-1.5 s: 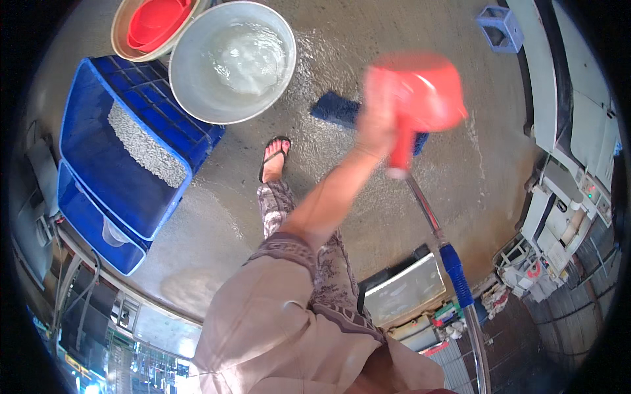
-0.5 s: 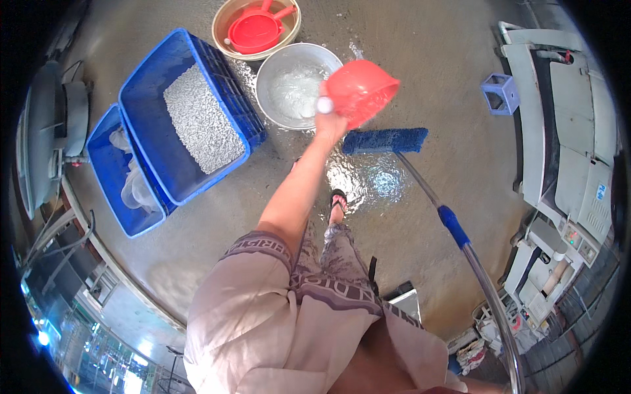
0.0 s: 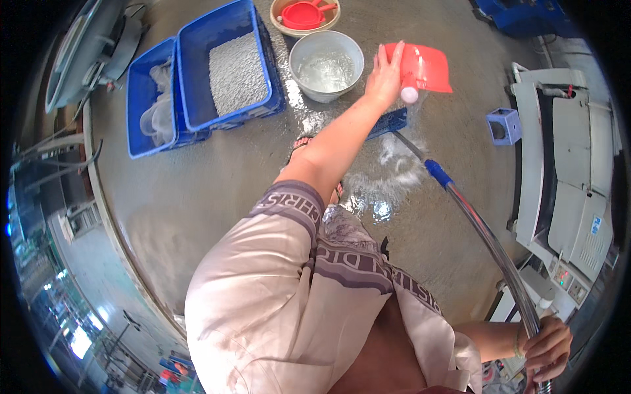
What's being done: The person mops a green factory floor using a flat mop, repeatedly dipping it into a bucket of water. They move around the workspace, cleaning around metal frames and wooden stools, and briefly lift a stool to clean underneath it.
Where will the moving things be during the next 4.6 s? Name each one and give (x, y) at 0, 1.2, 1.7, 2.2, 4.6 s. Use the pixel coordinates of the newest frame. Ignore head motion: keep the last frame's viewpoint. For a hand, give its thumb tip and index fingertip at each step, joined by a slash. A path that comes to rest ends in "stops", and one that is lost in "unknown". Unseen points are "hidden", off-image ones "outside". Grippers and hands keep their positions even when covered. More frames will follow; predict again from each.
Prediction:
red plastic water scoop: (418, 69) (328, 95) (328, 95) hidden hidden
blue flat mop with metal handle: (439, 174) (415, 238) (214, 287) (117, 291) (79, 294)
left hand: (402, 76)/(397, 43) (266, 282)/(266, 282) (256, 305)/(252, 300) (230, 310)/(229, 308) (142, 311)/(144, 310)
right hand: outside/(533, 378) (589, 200)/(576, 185) (81, 280)/(104, 259) (47, 295)/(50, 293) (54, 300)/(55, 299)

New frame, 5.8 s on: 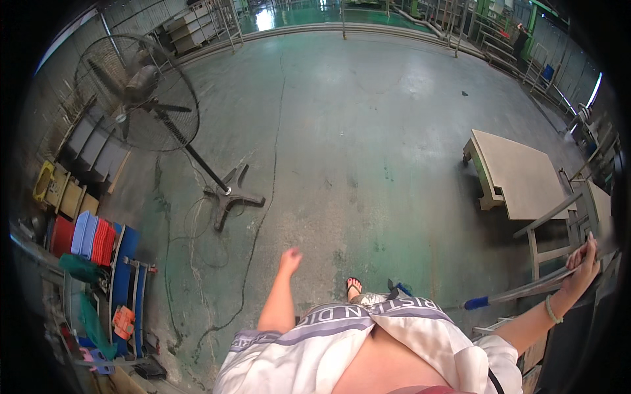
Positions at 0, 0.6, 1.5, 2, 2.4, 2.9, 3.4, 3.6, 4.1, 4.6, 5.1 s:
blue flat mop with metal handle: (476, 303) (416, 103) (352, 33) (337, 21) (327, 13) (320, 6) (315, 4) (313, 3) (309, 0) outside outside
left hand: (299, 257)/(297, 251) (267, 182)/(269, 185) (273, 133)/(273, 137) (287, 62)/(286, 63) (276, 82)/(275, 84) (282, 33)/(281, 33) (279, 47)/(280, 48) (271, 28)/(271, 29) (279, 36)/(278, 37) outside outside
right hand: (594, 241)/(587, 248) (483, 45)/(482, 54) outside/(376, 1) outside outside outside outside outside outside outside outside

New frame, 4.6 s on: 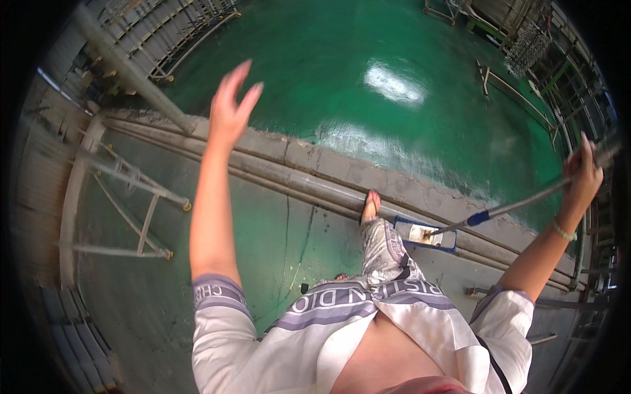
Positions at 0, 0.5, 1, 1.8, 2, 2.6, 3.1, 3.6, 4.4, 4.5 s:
blue flat mop with metal handle: (478, 218) outside outside (235, 13) (224, 15) (189, 27) (212, 15) (257, 2) outside outside
left hand: (259, 92)/(249, 72) outside outside outside outside (207, 41)/(198, 46) (250, 18)/(238, 21) outside outside outside
right hand: (584, 139)/(580, 147) outside (242, 13)/(240, 7) (249, 31)/(248, 33) (235, 36)/(234, 39) (319, 23)/(320, 23) (261, 20)/(253, 21) (293, 16)/(280, 19) outside outside

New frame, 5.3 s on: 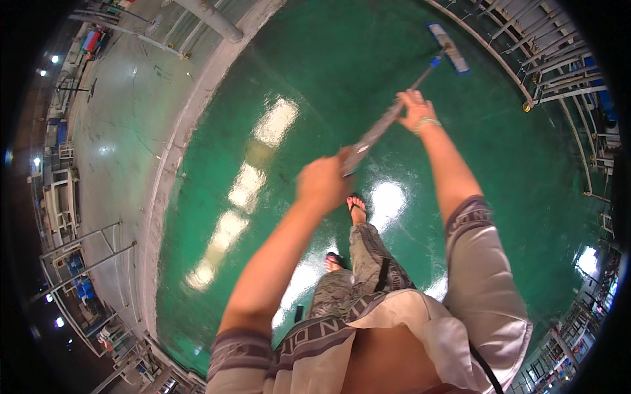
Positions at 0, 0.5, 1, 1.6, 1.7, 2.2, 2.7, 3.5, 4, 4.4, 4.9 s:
blue flat mop with metal handle: (435, 63) (399, 177) (328, 301) (497, 155) (509, 139) (524, 182) (408, 336) (523, 299) (512, 305) (435, 386) (381, 390)
left hand: (343, 184)/(343, 155) (242, 309)/(244, 287) outside (392, 311)/(384, 291) (426, 273)/(420, 252) (418, 295)/(419, 273) unknown
right hand: (400, 120)/(400, 94) (326, 241)/(311, 219) (275, 387)/(271, 382) (429, 210)/(430, 206) (451, 186)/(453, 179) (451, 224)/(453, 205) outside (456, 350)/(459, 348) (466, 302)/(462, 295) outside/(434, 392) (436, 388)/(429, 388)

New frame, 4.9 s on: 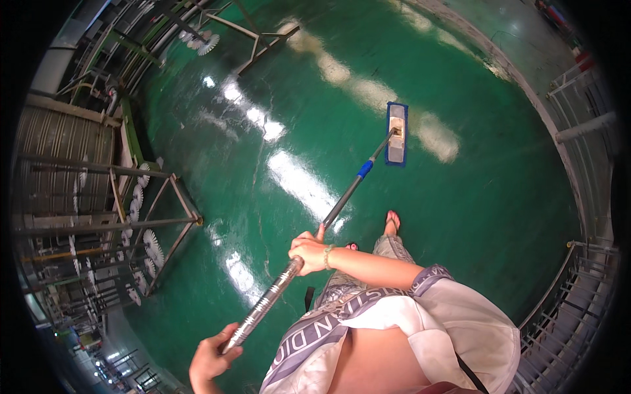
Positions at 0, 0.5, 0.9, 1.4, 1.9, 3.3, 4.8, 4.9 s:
blue flat mop with metal handle: (365, 169) (427, 69) (443, 33) (367, 76) (333, 125) (288, 88) outside outside
left hand: (241, 351)/(235, 327) (371, 170)/(369, 163) (418, 79)/(416, 82) (243, 173)/(247, 183) (222, 273)/(225, 278) (133, 233)/(137, 223) (366, 10)/(364, 11) (349, 9)/(347, 9)
right hand: (300, 277)/(297, 262) (416, 172)/(422, 159) (447, 266)/(453, 268) (419, 227)/(421, 226) (389, 186)/(393, 184) (248, 151)/(243, 150) (398, 71)/(402, 64) (390, 62)/(394, 53)

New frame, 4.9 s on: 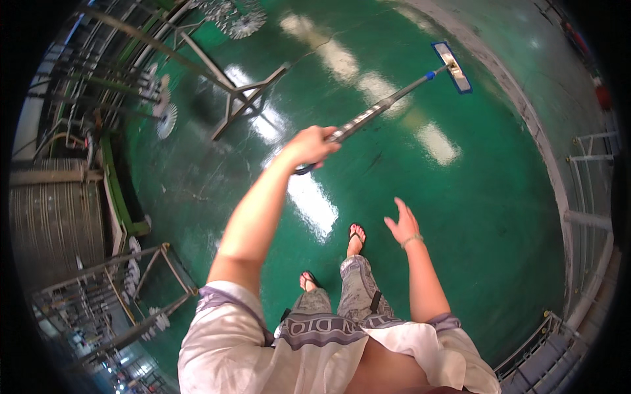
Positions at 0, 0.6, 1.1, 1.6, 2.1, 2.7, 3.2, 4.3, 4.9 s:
blue flat mop with metal handle: (430, 76) (243, 217) (153, 294) (199, 357) (256, 354) (158, 365) (131, 304) (143, 327) (153, 322)
left hand: (338, 149)/(336, 131) (166, 345)/(160, 322) outside/(155, 393) outside outside outside outside/(139, 375) outside (150, 392)/(145, 380)
right hand: (387, 219)/(398, 197) (246, 241)/(231, 224) (181, 310)/(173, 306) (232, 356)/(229, 354) (276, 327)/(274, 323) (180, 352)/(177, 347) (160, 323)/(159, 317) (164, 363)/(160, 361) (169, 329)/(169, 327)

